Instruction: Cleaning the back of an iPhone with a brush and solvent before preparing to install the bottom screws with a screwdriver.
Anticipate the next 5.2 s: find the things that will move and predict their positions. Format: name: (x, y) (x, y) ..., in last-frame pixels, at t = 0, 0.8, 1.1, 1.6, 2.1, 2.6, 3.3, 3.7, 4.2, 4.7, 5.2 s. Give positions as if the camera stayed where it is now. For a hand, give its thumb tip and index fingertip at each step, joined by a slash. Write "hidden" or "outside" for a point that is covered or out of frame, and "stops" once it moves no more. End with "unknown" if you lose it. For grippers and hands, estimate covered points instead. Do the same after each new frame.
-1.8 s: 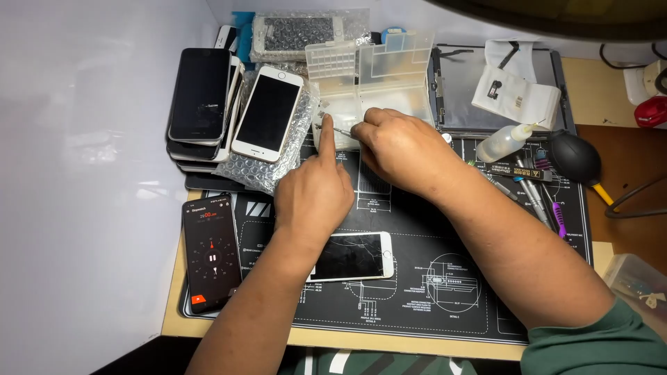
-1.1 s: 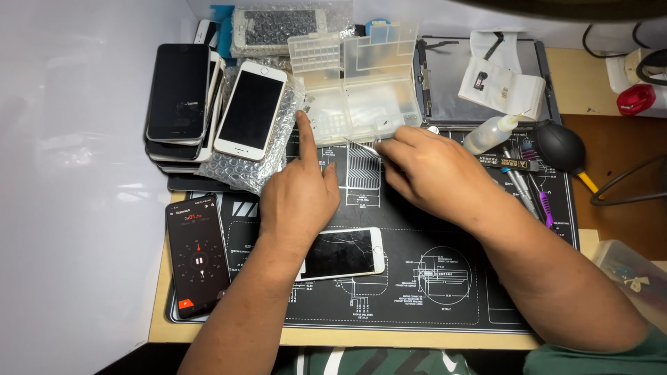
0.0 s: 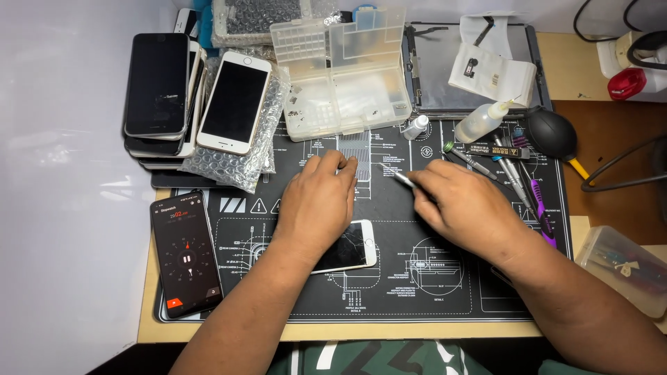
silver screwdriver with red cap: (409, 182) (417, 188) stops
left hand: (349, 181)/(354, 165) (362, 188)/(363, 165) (343, 161)/(342, 165) (301, 109)/(303, 108) (295, 108)/(301, 106) (353, 167)/(355, 162) (385, 208)/(387, 191) (374, 186)/(378, 164) (302, 101)/(303, 100) (295, 119)/(291, 115) (293, 169)/(294, 160)

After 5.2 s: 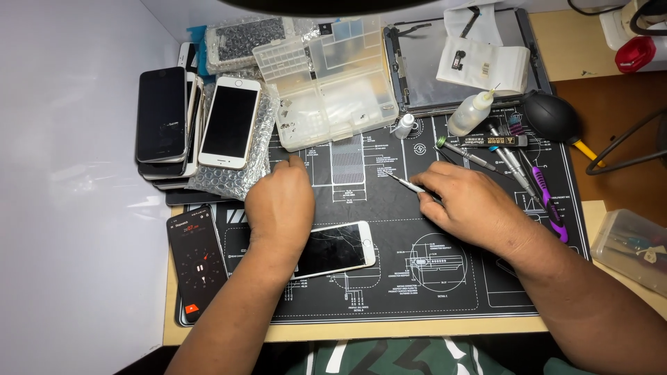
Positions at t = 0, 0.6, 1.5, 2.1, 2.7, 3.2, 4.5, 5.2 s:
white and silver iPhone with cracked screen: (331, 250) (331, 250) (331, 250) (331, 250) (331, 250) (331, 250) (364, 201) (351, 206)
silver screwdriver with red cap: (415, 187) (416, 188) (412, 190) (411, 190) (411, 190) (425, 195) (418, 185) (436, 164)
left hand: (289, 179)/(290, 170) (296, 159)/(298, 167) (344, 156)/(335, 118) (346, 131)/(355, 108) (347, 131)/(355, 106) (373, 171)/(352, 185) (345, 215)/(354, 200) (342, 213)/(352, 198)
right hand: (421, 195)/(416, 185) (422, 195)/(416, 185) (419, 198)/(413, 188) (419, 199)/(414, 189) (419, 199)/(413, 189) (447, 180)/(445, 176) (430, 193)/(435, 190) (392, 195)/(379, 192)

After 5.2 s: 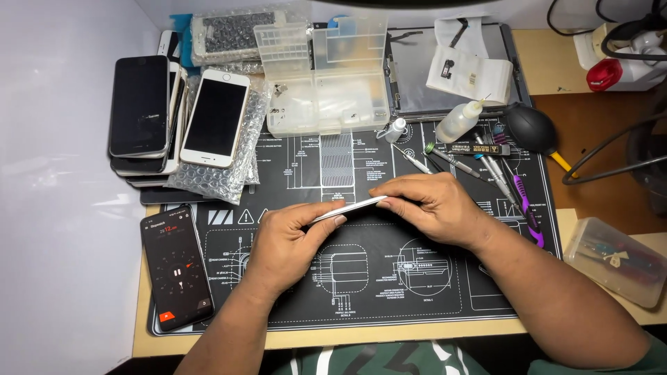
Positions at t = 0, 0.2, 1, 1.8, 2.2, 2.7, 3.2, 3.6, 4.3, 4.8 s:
white and silver iPhone with cracked screen: (346, 209) (346, 210) (348, 213) (361, 211) (364, 206) (337, 205) (335, 200) (332, 200) (336, 201) (357, 204)
left hand: (335, 216)/(345, 202) (340, 218)/(346, 204) (369, 225)/(357, 208) (362, 215)/(366, 204) (349, 216)/(352, 204) (300, 200)/(297, 189) (293, 188)/(294, 177) (298, 184)/(295, 179) (310, 188)/(291, 174) (342, 212)/(343, 201)
right hand: (385, 199)/(372, 196) (383, 201)/(370, 193) (380, 213)/(367, 203) (374, 208)/(363, 206) (381, 202)/(371, 187) (376, 231)/(371, 231) (377, 219)/(388, 238) (370, 235)/(370, 234) (375, 222)/(368, 213) (391, 197)/(379, 191)

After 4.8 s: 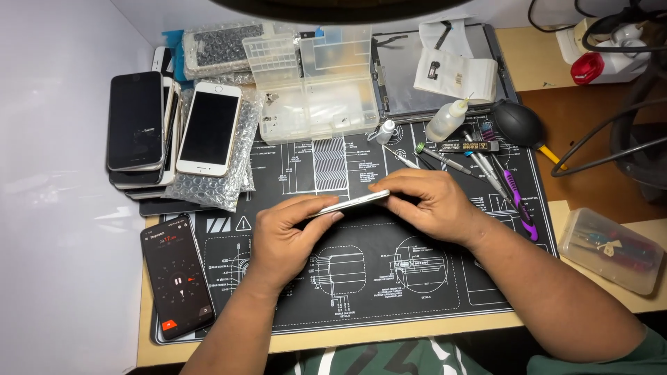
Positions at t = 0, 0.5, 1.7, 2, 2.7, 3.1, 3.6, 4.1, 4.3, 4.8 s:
white and silver iPhone with cracked screen: (348, 204) (352, 205) (316, 184) (327, 181) (339, 188) (330, 190) (331, 190) (335, 188) (345, 206) (349, 210)
purple and gray toothbrush: (512, 185) (512, 185) (505, 161) (514, 160) (366, 206) (415, 180) (420, 177) (427, 173) (406, 190) (434, 179)
left hand: (336, 213)/(337, 202) (344, 208)/(349, 202) (327, 210)/(306, 176) (322, 210)/(310, 167) (319, 204)/(331, 186) (325, 199)/(330, 183) (326, 200)/(332, 184) (325, 204)/(332, 188) (329, 215)/(343, 203) (344, 245)/(320, 172)
right hand: (383, 196)/(371, 191) (378, 201)/(368, 195) (508, 172)/(519, 179) (512, 174)/(526, 174) (361, 209)/(332, 202) (410, 189)/(390, 171) (414, 181)/(395, 166) (423, 177)/(401, 164) (401, 192)/(374, 179) (420, 192)/(397, 179)

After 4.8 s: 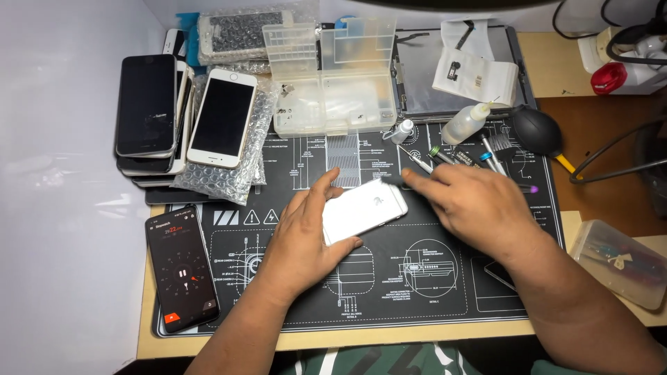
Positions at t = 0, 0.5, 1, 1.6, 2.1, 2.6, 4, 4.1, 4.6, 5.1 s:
white and silver iPhone with cracked screen: (362, 210) (359, 210) (364, 209) (346, 200) (353, 196) (352, 195) (355, 205) (356, 204) (349, 192) (346, 193)
purple and gray toothbrush: (453, 184) (434, 203) (496, 176) (505, 189) (513, 201) (513, 201) (513, 201) (513, 201) (502, 184) (409, 222)
translucent solvent squeeze bottle with needle tip: (465, 124) (465, 124) (465, 124) (466, 124) (408, 198) (406, 203) (458, 124) stops
left hand: (354, 245)/(334, 171) (355, 243)/(336, 173) (360, 243)/(343, 181) (328, 191)/(338, 178) (324, 194)/(343, 175) (323, 194)/(339, 173) (341, 249)/(338, 187) (341, 247)/(338, 182) (337, 232)/(329, 182) (339, 236)/(316, 166)
right hand: (434, 196)/(410, 182) (419, 219)/(394, 210) (496, 180)/(506, 179) (460, 140)/(481, 102) (405, 210)/(395, 181) (404, 212)/(394, 191) (463, 141)/(492, 106) (484, 152)/(493, 140) (505, 186)/(510, 177) (415, 236)/(374, 201)

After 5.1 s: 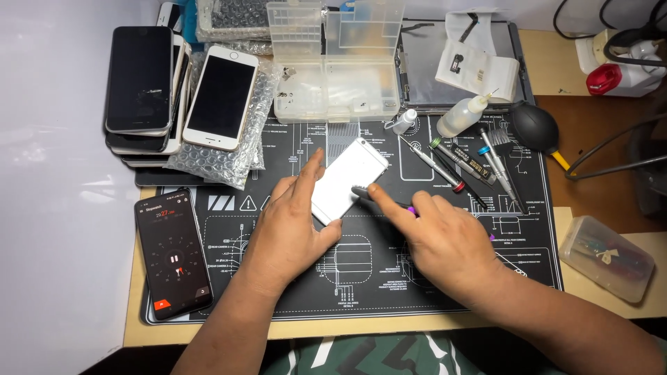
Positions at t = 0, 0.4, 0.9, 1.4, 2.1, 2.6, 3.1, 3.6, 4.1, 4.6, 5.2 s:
purple and gray toothbrush: (413, 210) (405, 211) (407, 193) (390, 184) (405, 213) (424, 198) (428, 195) (398, 183) (371, 193) (420, 186) (399, 174)
left hand: (338, 225)/(317, 152) (336, 223)/(315, 151) (339, 228)/(312, 145) (338, 229)/(303, 142) (341, 228)/(300, 140) (342, 231)/(302, 142) (340, 230)/(304, 142) (340, 232)/(300, 142) (339, 231)/(291, 136) (340, 229)/(299, 140) (341, 230)/(297, 139)
right hand: (414, 227)/(374, 190) (408, 226)/(366, 188) (404, 204)/(370, 163) (382, 197)/(354, 157) (403, 227)/(364, 188) (423, 216)/(388, 168) (427, 211)/(396, 163) (396, 195)/(366, 153) (360, 209)/(333, 170) (421, 201)/(387, 155) (396, 186)/(366, 144)

